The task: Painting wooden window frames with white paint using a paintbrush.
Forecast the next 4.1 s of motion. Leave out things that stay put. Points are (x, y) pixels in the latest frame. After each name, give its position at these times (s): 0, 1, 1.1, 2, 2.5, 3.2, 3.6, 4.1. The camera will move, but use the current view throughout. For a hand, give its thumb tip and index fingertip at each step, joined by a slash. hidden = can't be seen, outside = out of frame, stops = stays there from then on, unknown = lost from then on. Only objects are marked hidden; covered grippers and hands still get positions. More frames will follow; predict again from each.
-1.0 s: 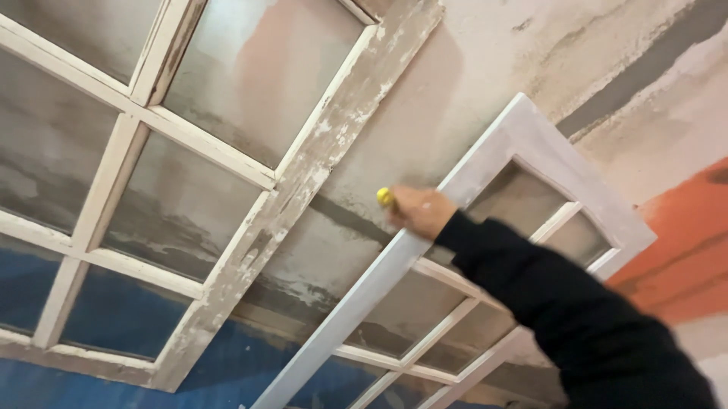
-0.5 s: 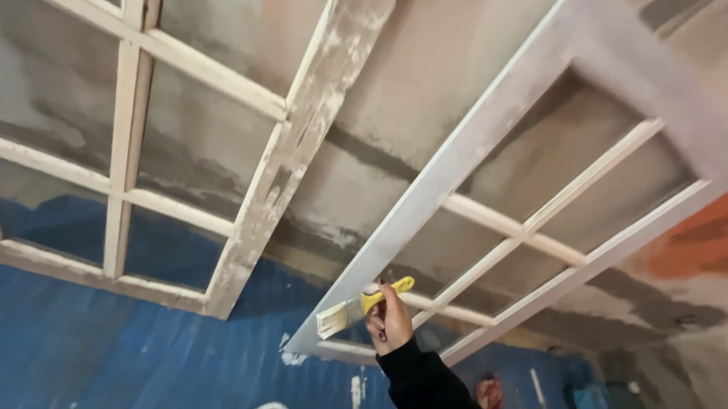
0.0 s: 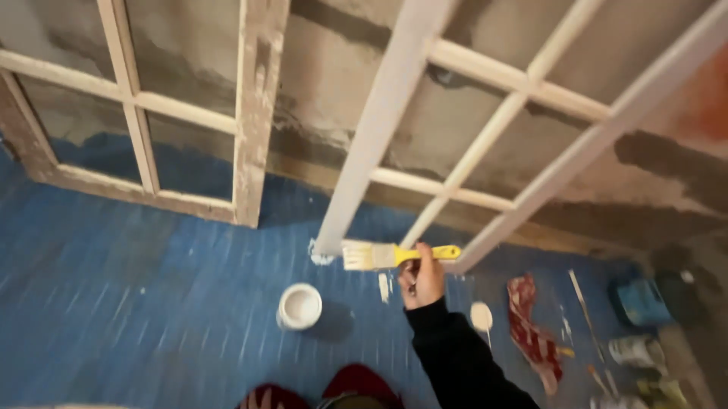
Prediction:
paintbrush with yellow handle: (398, 256) (548, 381) (517, 374) (310, 308) (312, 303) (332, 307) (325, 317) (330, 319)
left hand: (284, 401)/(268, 379) outside/(295, 395) outside/(298, 395) outside/(307, 395) outside/(308, 394) outside/(304, 391) outside/(298, 395) outside/(298, 394)
right hand: (424, 246)/(417, 257) (567, 382)/(560, 390) (535, 368)/(529, 374) (309, 304)/(312, 303) (315, 299)/(315, 300) (345, 307)/(338, 306) (336, 315)/(331, 313) (335, 321)/(329, 312)

